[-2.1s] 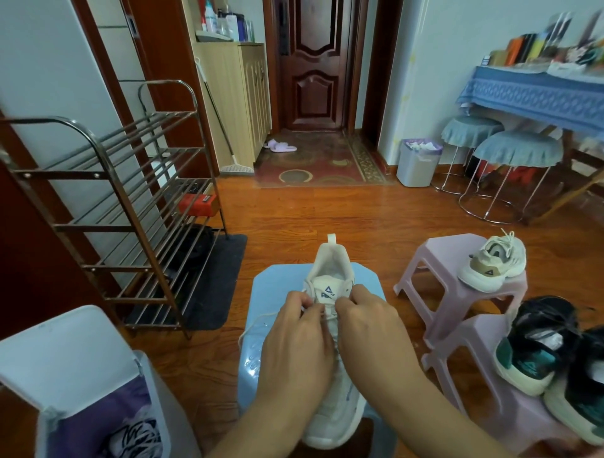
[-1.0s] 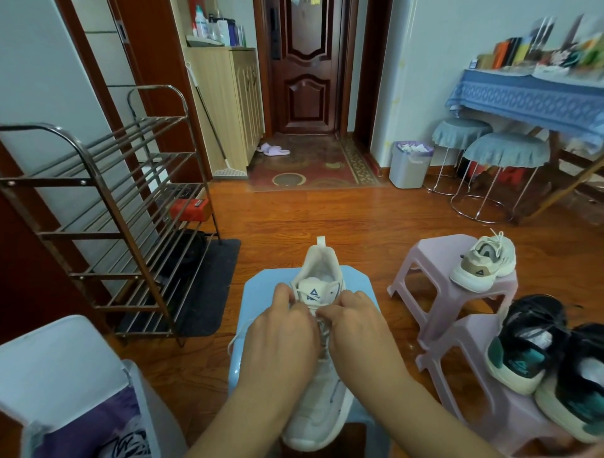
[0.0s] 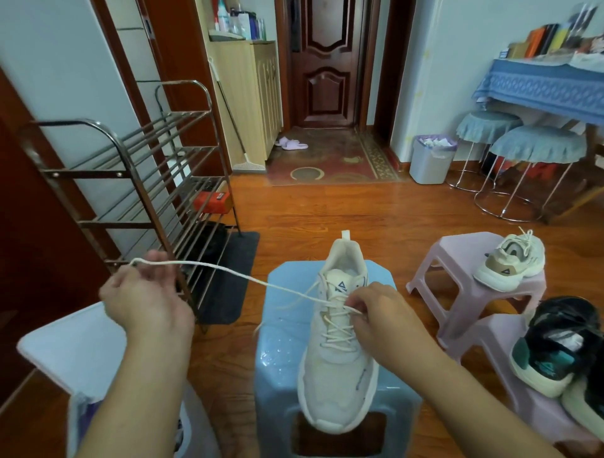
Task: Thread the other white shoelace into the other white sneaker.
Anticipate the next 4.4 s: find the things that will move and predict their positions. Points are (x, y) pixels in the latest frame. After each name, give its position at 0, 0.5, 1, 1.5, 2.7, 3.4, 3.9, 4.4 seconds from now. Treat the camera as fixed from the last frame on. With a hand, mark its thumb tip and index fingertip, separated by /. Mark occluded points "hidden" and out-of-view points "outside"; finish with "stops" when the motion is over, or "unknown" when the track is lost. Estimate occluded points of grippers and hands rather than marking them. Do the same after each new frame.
white shoelace: (321, 302) (332, 316) (326, 318) (328, 316) (329, 320) (336, 314) (336, 318) (343, 306)
left hand: (140, 274)/(139, 259) (307, 299)/(301, 306) (244, 278)/(252, 284) (305, 296)/(306, 303) (318, 292)/(314, 303) (311, 295)/(324, 285) (342, 341)/(332, 276) (339, 315)/(329, 258)
right hand: (355, 309)/(343, 304) (354, 318)/(340, 305) (366, 321)/(348, 305) (337, 297)/(326, 289) (323, 290)/(317, 286) (415, 254)/(408, 252) (342, 298)/(359, 306) (378, 266)/(379, 287)

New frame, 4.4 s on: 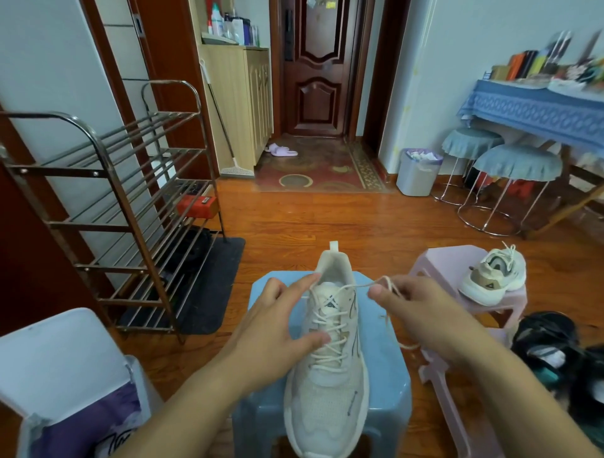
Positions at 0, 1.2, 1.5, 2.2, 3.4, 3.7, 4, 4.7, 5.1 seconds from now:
white shoelace: (332, 323) (330, 323) (331, 327) (330, 332) (326, 330) (326, 330) (325, 327) (348, 334) (322, 325)
left hand: (328, 332)/(319, 271) (325, 317)/(313, 310) (324, 316)/(311, 321) (325, 342)/(317, 308) (266, 299)/(269, 315) (303, 308)/(297, 324) (264, 298)/(261, 310) (348, 297)/(359, 299) (155, 240)/(166, 248)
right hand: (370, 281)/(370, 303) (323, 325)/(341, 329) (334, 317)/(345, 329) (338, 344)/(339, 338) (344, 325)/(354, 345) (343, 327)/(351, 345) (343, 327)/(353, 346) (379, 272)/(371, 267) (377, 288)/(367, 292)

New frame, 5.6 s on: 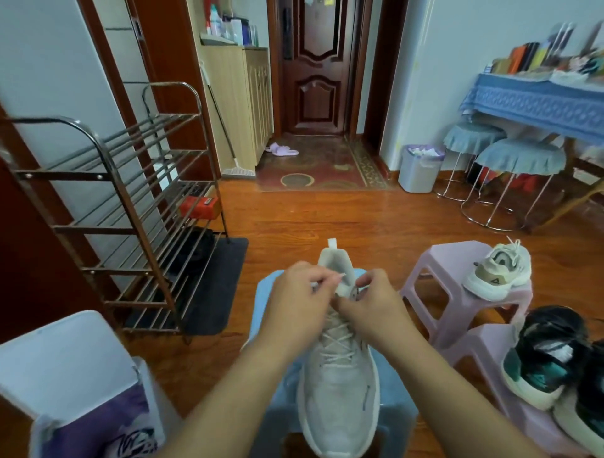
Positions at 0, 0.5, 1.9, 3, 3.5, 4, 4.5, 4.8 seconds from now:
white sneaker: (337, 353) (340, 349) (334, 344) (331, 348) (326, 344) stops
white shoelace: (336, 330) (343, 332) (334, 322) (330, 325) (327, 321) (323, 321) (323, 323) (325, 331)
left hand: (333, 277)/(340, 280) (350, 288)/(352, 291) (328, 280)/(349, 277) (316, 297)/(321, 270) (273, 291)/(266, 297) (290, 271)/(300, 268) (314, 289)/(315, 288) (314, 303)/(315, 271)
right hand: (330, 294)/(356, 285) (347, 306)/(348, 301) (458, 280)/(449, 278) (339, 310)/(341, 280) (367, 292)/(374, 300) (360, 281)/(358, 274) (334, 294)/(342, 267) (322, 306)/(332, 275)

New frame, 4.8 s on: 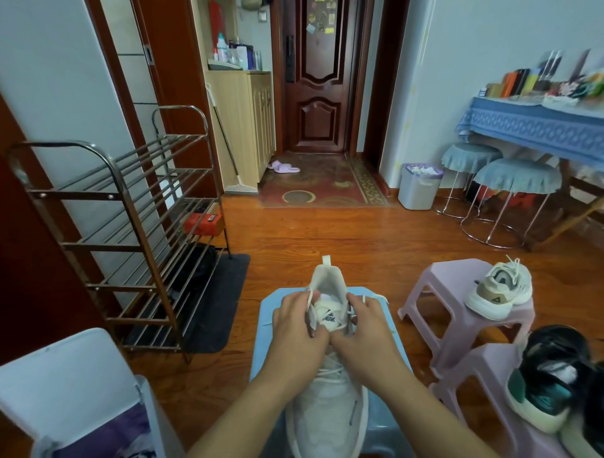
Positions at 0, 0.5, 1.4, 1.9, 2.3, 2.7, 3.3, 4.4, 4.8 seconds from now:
white shoelace: (328, 351) (327, 340) (328, 347) (327, 345) (327, 342) (332, 338) (327, 329) (325, 337) (325, 342)
left hand: (318, 322)/(319, 291) (328, 339)/(308, 289) (323, 331)/(324, 305) (317, 323)/(323, 310) (298, 301)/(304, 303) (331, 290)/(340, 295) (333, 304)/(341, 304) (326, 304)/(321, 296) (320, 304)/(317, 296)
right hand: (326, 326)/(336, 294) (326, 336)/(331, 307) (339, 336)/(339, 319) (339, 331)/(338, 325) (368, 310)/(354, 304) (355, 279)/(342, 267) (344, 293)/(339, 297) (311, 309)/(318, 314) (303, 305)/(317, 323)

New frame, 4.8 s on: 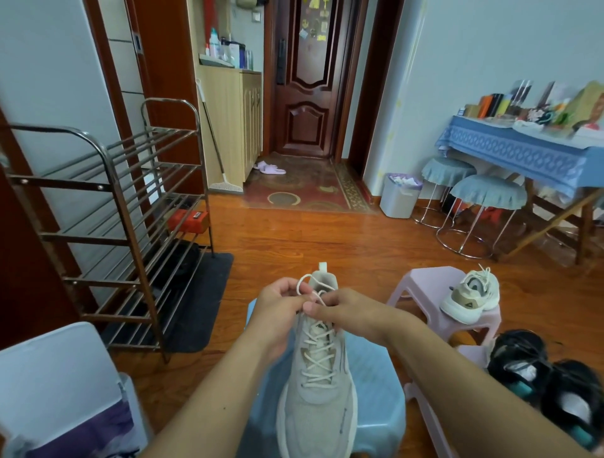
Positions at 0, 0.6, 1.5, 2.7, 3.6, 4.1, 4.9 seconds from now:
white shoelace: (319, 338) (316, 330) (322, 337) (324, 333) (322, 326) (320, 330) (317, 332)
left hand: (315, 302)/(313, 294) (278, 290)/(290, 298) (338, 307)/(338, 313) (276, 286)/(288, 302) (327, 276)/(326, 309) (329, 310)/(332, 304) (314, 313)/(299, 331)
right hand: (300, 302)/(310, 320) (354, 308)/(348, 307) (328, 310)/(320, 309) (354, 285)/(356, 289) (336, 300)/(330, 293) (336, 299)/(322, 291) (360, 293)/(350, 296)

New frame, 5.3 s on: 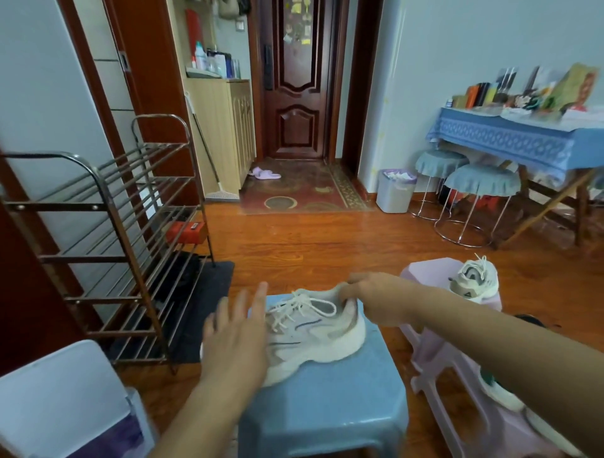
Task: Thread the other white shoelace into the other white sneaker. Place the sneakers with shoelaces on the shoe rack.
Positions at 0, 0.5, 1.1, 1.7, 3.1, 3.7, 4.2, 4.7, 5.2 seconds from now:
white sneaker: (300, 335) (329, 304) (361, 245) (322, 127) (37, 115) (40, 85) (85, 87) (130, 88) (176, 89)
white shoelace: (296, 307) (310, 276) (348, 236) (306, 144) (58, 139) (46, 114) hidden hidden hidden
white sneaker: (475, 281) (475, 281) (463, 272) (387, 155) (105, 164) (101, 175) stops
black sneaker with green heel: (510, 368) (510, 368) (510, 368) (510, 368) (510, 368) (510, 368) (510, 368) (522, 343) (401, 197)
black sneaker with green heel: (562, 415) (562, 415) (562, 415) (562, 415) (562, 415) (562, 415) (562, 415) (578, 373) (457, 185)
left hand: (259, 338)/(255, 275) (349, 348)/(335, 339) (360, 276)/(357, 265) (321, 179)/(326, 178) (117, 141)/(110, 146) (127, 112)/(116, 119) (403, 235)/(394, 248) (518, 376)/(518, 366) (403, 201)/(403, 194)
right hand: (368, 303)/(341, 306) (409, 313)/(405, 302) (453, 275)/(461, 278) (401, 157)/(400, 157) (135, 144)/(123, 143) (144, 136)/(131, 113) (452, 281)/(446, 277) (562, 411)/(567, 409) (464, 233)/(463, 231)

